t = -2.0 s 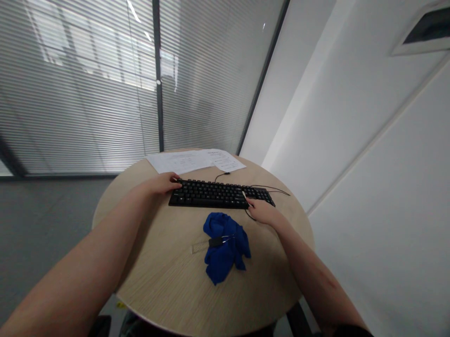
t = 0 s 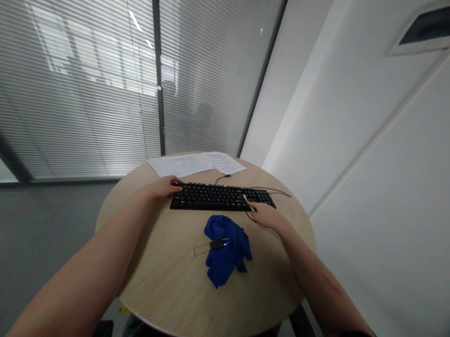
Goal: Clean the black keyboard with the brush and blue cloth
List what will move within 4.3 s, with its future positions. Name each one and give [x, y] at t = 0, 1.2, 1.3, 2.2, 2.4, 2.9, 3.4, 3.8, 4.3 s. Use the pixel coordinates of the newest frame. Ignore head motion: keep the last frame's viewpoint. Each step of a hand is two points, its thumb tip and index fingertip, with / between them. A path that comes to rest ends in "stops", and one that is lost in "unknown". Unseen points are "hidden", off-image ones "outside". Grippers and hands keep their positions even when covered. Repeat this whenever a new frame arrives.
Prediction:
thin pale-handled brush: [248, 202] [243, 198] [240, 199] [235, 199] [223, 210] [228, 202] [235, 198] [228, 199] [213, 202]
right hand: [253, 211]/[246, 204] [249, 208]/[246, 207] [247, 207]/[245, 207] [241, 207]/[237, 204] [234, 214]/[229, 212] [236, 209]/[233, 207] [241, 205]/[238, 203] [237, 207]/[234, 203] [224, 206]/[220, 205]

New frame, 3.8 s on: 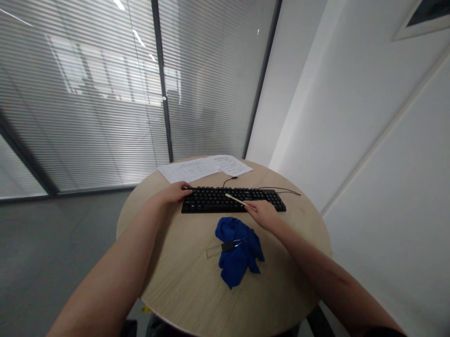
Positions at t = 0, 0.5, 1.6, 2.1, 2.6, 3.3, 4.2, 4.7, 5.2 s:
thin pale-handled brush: [237, 200] [222, 204] [211, 215] [216, 205] [224, 199] [209, 210] [243, 198] [234, 215] [231, 215]
left hand: [193, 192]/[192, 190] [191, 191]/[191, 191] [193, 192]/[192, 191] [191, 192]/[191, 190] [191, 191]/[192, 191] [189, 192]/[192, 191] [191, 192]/[192, 189] [192, 192]/[192, 189] [187, 183]/[185, 179]
right hand: [246, 208]/[242, 204] [234, 208]/[229, 206] [223, 215]/[218, 213] [227, 209]/[223, 206] [231, 205]/[228, 203] [222, 211]/[217, 209] [254, 201]/[251, 202] [247, 217]/[240, 215] [239, 233]/[236, 228]

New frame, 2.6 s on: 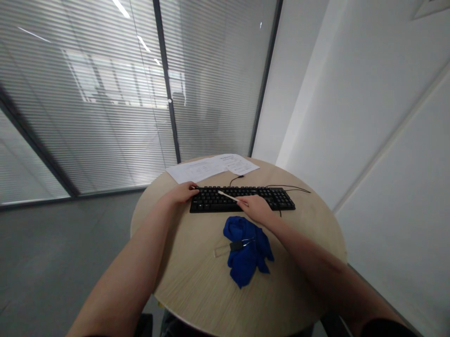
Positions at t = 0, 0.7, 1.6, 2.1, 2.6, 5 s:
thin pale-handled brush: [231, 198] [216, 209] [250, 196] [243, 212] [246, 229] [246, 229]
wire keycap puller with black handle: [236, 245] [236, 245] [236, 245] [236, 245] [236, 245] [247, 227]
left hand: [198, 190]/[199, 190] [196, 191]/[199, 190] [199, 191]/[199, 188] [199, 191]/[199, 188] [195, 182]/[192, 178] [249, 232]/[253, 221]
right hand: [238, 203]/[235, 201] [230, 209]/[224, 207] [261, 199]/[258, 199] [255, 215]/[247, 213] [247, 231]/[244, 226] unknown

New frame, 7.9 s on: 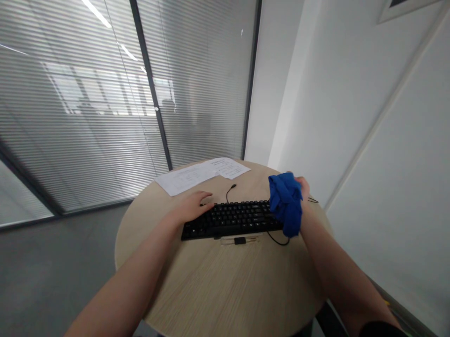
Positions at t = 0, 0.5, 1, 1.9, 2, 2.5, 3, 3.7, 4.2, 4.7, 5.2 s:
blue cloth: [286, 200] [250, 210] [249, 213] [246, 215] [246, 216] [247, 212] [244, 224] [243, 231] stops
left hand: [213, 205]/[214, 196] [233, 210]/[234, 186] [222, 199]/[225, 197] [232, 206]/[224, 209] [234, 213]/[225, 207] [218, 200]/[221, 202] [223, 191]/[226, 201] [234, 205]/[234, 197] [229, 201]/[229, 202] [230, 200]/[233, 200] [229, 202]/[233, 198]
right hand: [291, 175]/[289, 182] [252, 189]/[248, 187] [250, 189]/[249, 188] [243, 194]/[243, 197] [243, 194]/[243, 196] [250, 194]/[249, 186] [259, 181]/[262, 177] [242, 196]/[246, 192] [242, 203]/[238, 208] [234, 205]/[230, 205] [245, 191]/[241, 193]

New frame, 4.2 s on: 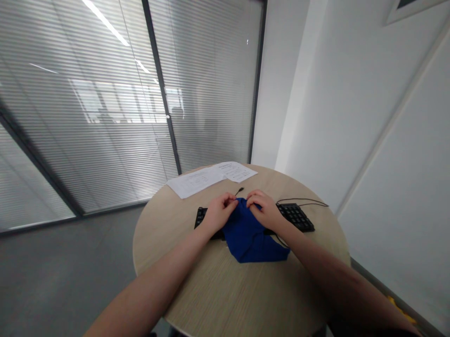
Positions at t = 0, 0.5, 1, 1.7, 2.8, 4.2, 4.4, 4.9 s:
blue cloth: [250, 235] [250, 235] [249, 233] hidden [250, 226] stops
left hand: [238, 203]/[238, 204] [239, 201]/[241, 202] [238, 204]/[241, 200] [195, 187]/[198, 193] [203, 220]/[202, 217] stops
right hand: [251, 205]/[247, 209] [243, 206]/[239, 207] [253, 193]/[249, 195] unknown

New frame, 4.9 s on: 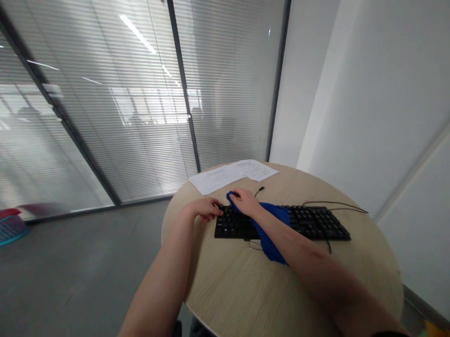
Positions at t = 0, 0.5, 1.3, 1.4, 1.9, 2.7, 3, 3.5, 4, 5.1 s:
blue cloth: [271, 227] [269, 237] [270, 233] [271, 234] stops
left hand: [223, 215]/[222, 211] [223, 204]/[220, 210] [223, 203]/[222, 210] [223, 203]/[222, 210] [223, 203]/[222, 209] [224, 203]/[221, 209] [225, 203]/[221, 209] [231, 206]/[227, 206] stops
right hand: [230, 196]/[229, 198] [233, 197]/[231, 199] [231, 206]/[231, 206] [232, 206]/[231, 206] [232, 205]/[232, 207] [233, 202]/[233, 203] [238, 196]/[238, 198] [236, 206]/[234, 207] [236, 206]/[236, 208] [245, 205]/[246, 206]

